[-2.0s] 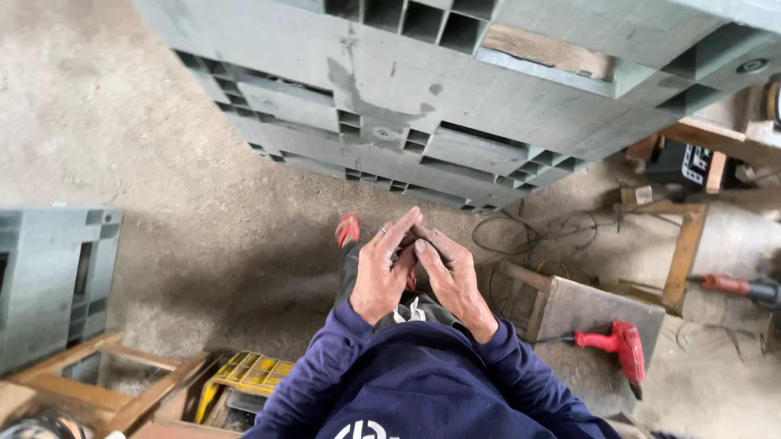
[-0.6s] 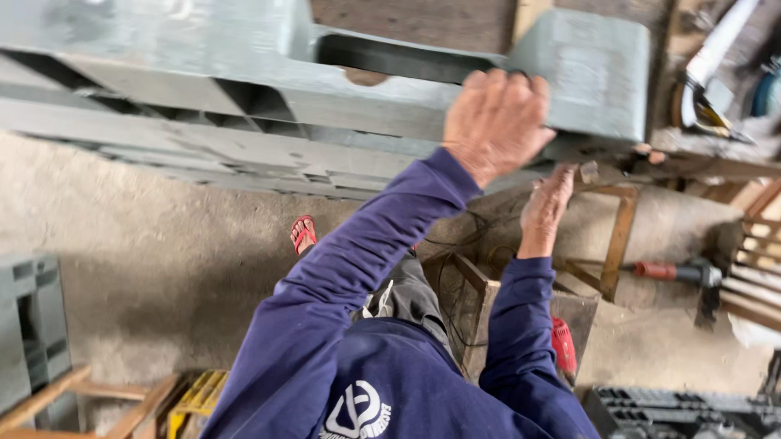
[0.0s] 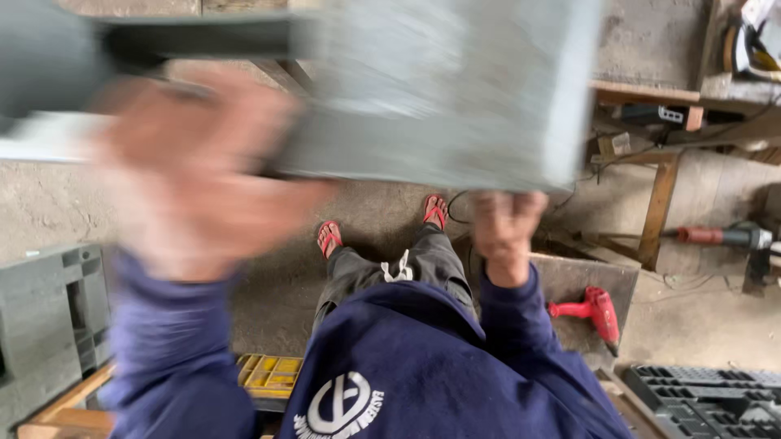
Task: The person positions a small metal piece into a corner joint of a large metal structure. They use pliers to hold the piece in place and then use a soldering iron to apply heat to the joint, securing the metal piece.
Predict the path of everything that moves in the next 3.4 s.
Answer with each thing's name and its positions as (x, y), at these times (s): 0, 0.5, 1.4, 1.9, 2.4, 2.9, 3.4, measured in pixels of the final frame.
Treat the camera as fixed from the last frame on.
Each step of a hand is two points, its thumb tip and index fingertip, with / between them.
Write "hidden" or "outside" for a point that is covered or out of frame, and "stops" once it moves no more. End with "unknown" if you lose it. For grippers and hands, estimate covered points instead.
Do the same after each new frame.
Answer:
large grey plastic pallet: (366, 98) (191, 105) (239, 117) (250, 107) (251, 100) (295, 83) (356, 77)
left hand: (325, 170)/(261, 131) (123, 126)/(71, 122) (110, 117)/(98, 120) unknown
right hand: (498, 189)/(519, 152) (354, 155)/(397, 103) (288, 167)/(323, 97) (286, 148)/(318, 99) (311, 149)/(350, 143) (462, 87)/(484, 127) (556, 80)/(567, 99)

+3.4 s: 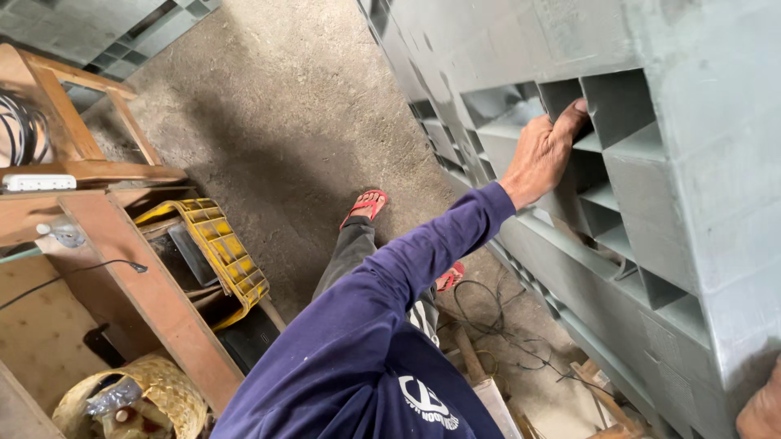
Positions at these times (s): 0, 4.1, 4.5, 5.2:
large grey plastic pallet: (610, 195) hidden (572, 237) (566, 225)
right hand: (769, 358)/(747, 368) (517, 297)/(518, 287) (523, 225)/(525, 224) (500, 220)/(518, 219)

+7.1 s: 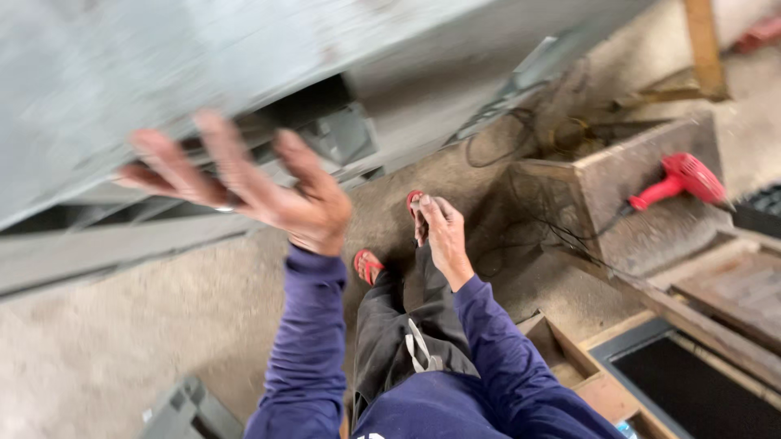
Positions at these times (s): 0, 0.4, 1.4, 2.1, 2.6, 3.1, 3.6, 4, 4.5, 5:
large grey plastic pallet: (293, 98) (293, 98) (293, 98) (293, 98) (293, 98) (293, 98) (293, 98) (258, 138) (247, 121) (234, 123)
yellow-handled long-nose pliers: hidden hidden outside (596, 120) (397, 237) (272, 173) (269, 165) (284, 164) (280, 161) (295, 168)
left hand: (295, 132)/(232, 100) (541, 144)/(558, 109) (606, 18)/outside (597, 101)/(587, 97) (395, 230)/(402, 232) (277, 188)/(268, 183) (240, 187)/(207, 184) (226, 141)/(179, 148) stops
right hand: (425, 197)/(414, 208) (510, 143)/(506, 126) outside (577, 146)/(569, 123) (412, 260)/(401, 246) (299, 195)/(276, 188) (280, 163)/(273, 170) (281, 178)/(290, 182) (282, 180)/(287, 182) (297, 184)/(309, 180)

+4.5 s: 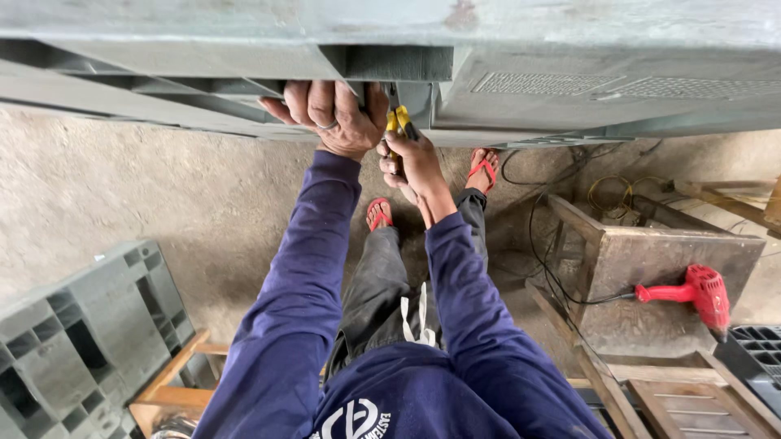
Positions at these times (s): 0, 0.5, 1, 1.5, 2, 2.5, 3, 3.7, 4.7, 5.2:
large grey plastic pallet: (403, 67) (388, 62) (390, 67) (394, 48) (407, 52) (399, 79) (337, 106) (320, 74) (423, 63) (420, 76)
yellow-handled long-nose pliers: (398, 117) (401, 127) (394, 119) (396, 141) (403, 112) (401, 111) (400, 119) (416, 145) (425, 143) (423, 119)
left hand: (381, 90)/(343, 75) (378, 85)/(345, 72) (377, 78)/(344, 63) (383, 79)/(353, 68) (389, 89)/(353, 70) (388, 90)/(350, 76) (383, 85)/(354, 66) (387, 80)/(363, 51) (389, 105)/(368, 79) (386, 110)/(365, 85)
right hand: (390, 138)/(392, 141) (395, 144)/(409, 146) (381, 136)/(384, 141) (385, 146)/(397, 149) (407, 113)/(401, 127) (398, 131)/(409, 122) (394, 145)/(407, 132) (420, 186)/(424, 174) (436, 172)/(415, 159) (445, 120)/(425, 134)

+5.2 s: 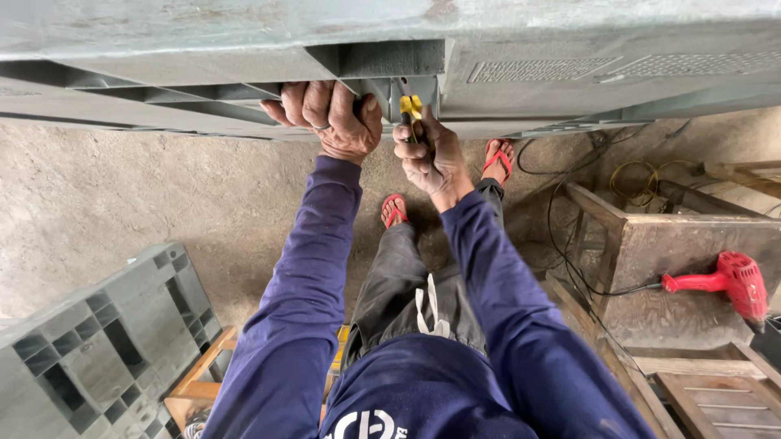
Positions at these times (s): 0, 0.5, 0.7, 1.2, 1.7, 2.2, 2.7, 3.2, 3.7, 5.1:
large grey plastic pallet: (390, 67) (358, 55) (347, 55) (360, 71) (348, 105) (358, 98) (358, 98) (358, 98) (358, 98) (409, 96)
yellow-handled long-nose pliers: (410, 107) (397, 103) (400, 102) (397, 111) (398, 112) (396, 109) (396, 110) (389, 111) (392, 111) (415, 125)
left hand: (371, 101)/(349, 78) (380, 101)/(359, 82) (381, 98)/(360, 78) (377, 103)/(355, 85) (378, 99)/(357, 78) (386, 119)/(400, 127) (387, 105)/(401, 120) (399, 154)/(385, 141) (407, 147)/(373, 144) (406, 27)/(412, 3)
right hand: (430, 107)/(412, 122) (417, 108)/(400, 111) (420, 101)/(394, 117) (387, 127)/(394, 125) (394, 127)/(404, 116) (391, 125)/(408, 126) (406, 112)/(393, 118) (391, 113)/(390, 124) (402, 126)/(386, 127) (408, 132)/(417, 126)

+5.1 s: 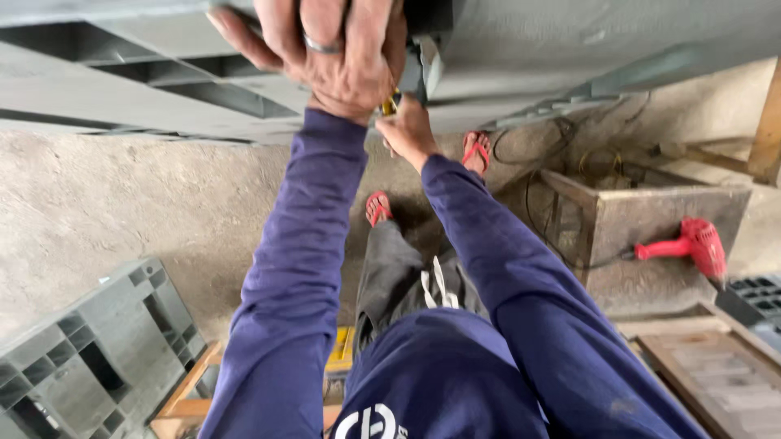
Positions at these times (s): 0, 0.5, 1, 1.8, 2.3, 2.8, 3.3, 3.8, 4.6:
large grey plastic pallet: (390, 61) (316, 81) (262, 148) (353, 147) stops
yellow-handled long-nose pliers: (389, 106) (405, 132) (423, 163) (371, 229) (389, 241) (460, 214) (526, 228) (607, 227) outside
small grey flat piece: hidden hidden (402, 116) (335, 206) (316, 214) (408, 215) (471, 232) (558, 206) (754, 31)
left hand: outside (392, 19)/(376, 10) (322, 77)/(306, 54) (323, 208)/(338, 198) (318, 223)/(316, 205) (409, 226)/(405, 228) (460, 223)/(466, 221) (549, 202)/(549, 206) (749, 40)/(737, 43)
right hand: (382, 114)/(390, 108) (382, 96)/(385, 96) (418, 182)/(430, 171) (378, 258)/(379, 239) (379, 273)/(382, 245) (425, 221)/(433, 208) (487, 240)/(494, 229) (570, 219)/(580, 212) outside

